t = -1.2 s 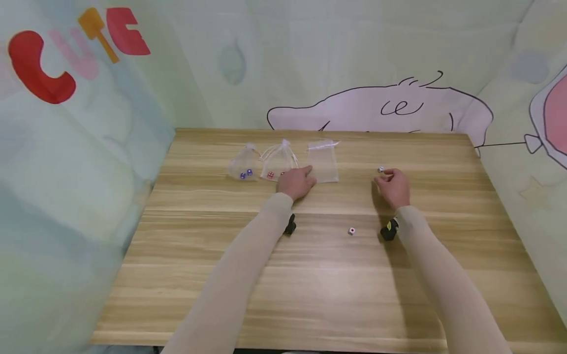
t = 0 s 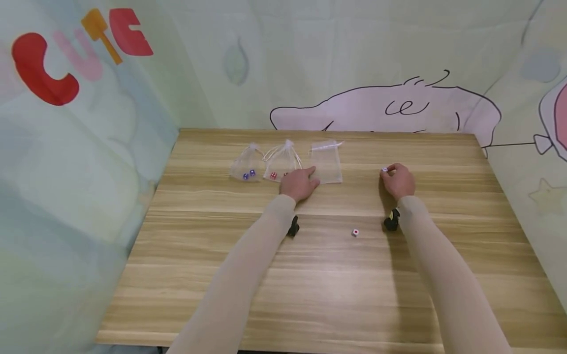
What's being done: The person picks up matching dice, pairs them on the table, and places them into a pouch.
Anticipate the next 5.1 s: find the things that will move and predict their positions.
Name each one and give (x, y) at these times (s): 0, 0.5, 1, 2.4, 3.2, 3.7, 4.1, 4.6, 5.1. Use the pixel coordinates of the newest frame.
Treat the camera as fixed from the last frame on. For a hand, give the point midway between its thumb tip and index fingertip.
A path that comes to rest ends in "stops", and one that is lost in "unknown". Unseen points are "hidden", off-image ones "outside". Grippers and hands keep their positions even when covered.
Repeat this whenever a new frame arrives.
white die: (384, 170) (382, 172) (376, 183) (366, 223) stops
sheer white drawstring pouch: (326, 162) (326, 162) (326, 162) (326, 162) (326, 165) (327, 172) (342, 185) (343, 198) (334, 198)
left hand: (306, 173) (306, 173) (307, 172) (307, 172) (306, 176) (306, 186) (314, 198) (313, 209) (303, 189)
right hand: (372, 172) (369, 175) (363, 186) (353, 224) (357, 213) (346, 193) (346, 185) (343, 187) (338, 197)

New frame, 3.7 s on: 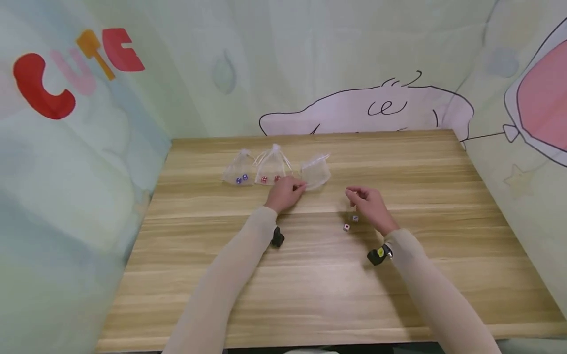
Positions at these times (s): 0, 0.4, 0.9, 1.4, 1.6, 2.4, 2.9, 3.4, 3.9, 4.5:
sheer white drawstring pouch: (315, 172) (330, 182) (331, 195) (322, 195) (321, 198) (317, 200) (313, 200) stops
left hand: (296, 186) (304, 197) (304, 207) (292, 188) (293, 195) (295, 201) (289, 197) stops
right hand: (334, 190) (333, 182) (330, 184) (326, 193) (324, 193) (318, 198) (329, 198) (339, 216) stops

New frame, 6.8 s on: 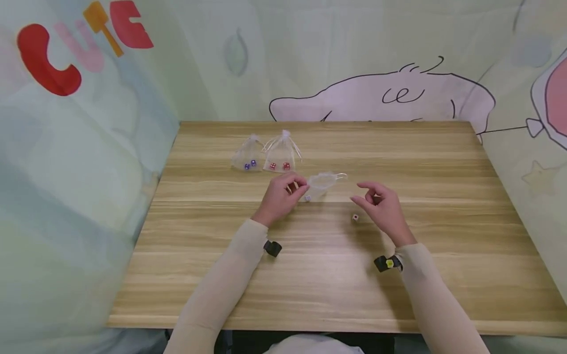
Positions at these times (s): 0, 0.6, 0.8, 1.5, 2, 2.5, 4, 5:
white die: (355, 217) (355, 217) (355, 217) (357, 207) (350, 187) (335, 175) hidden hidden
left hand: (297, 187) (296, 187) (295, 187) (296, 188) (297, 188) (296, 188) (292, 187) (284, 180)
right hand: (343, 192) (344, 212) (343, 218) (344, 210) (336, 189) (322, 178) stops

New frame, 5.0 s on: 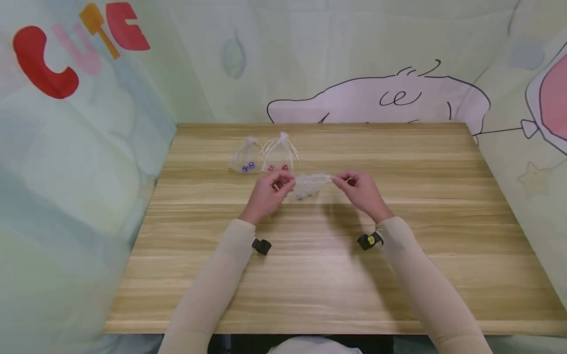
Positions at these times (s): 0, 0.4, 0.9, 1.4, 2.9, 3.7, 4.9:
sheer white drawstring pouch: (310, 185) (308, 187) (309, 187) (309, 187) (315, 198) (309, 188) (319, 161)
left hand: (284, 182) (279, 180) (272, 175) (265, 169) (284, 188) (278, 179) (303, 159)
right hand: (322, 181) (325, 182) (333, 183) (344, 183) (334, 186) (341, 183) (330, 188)

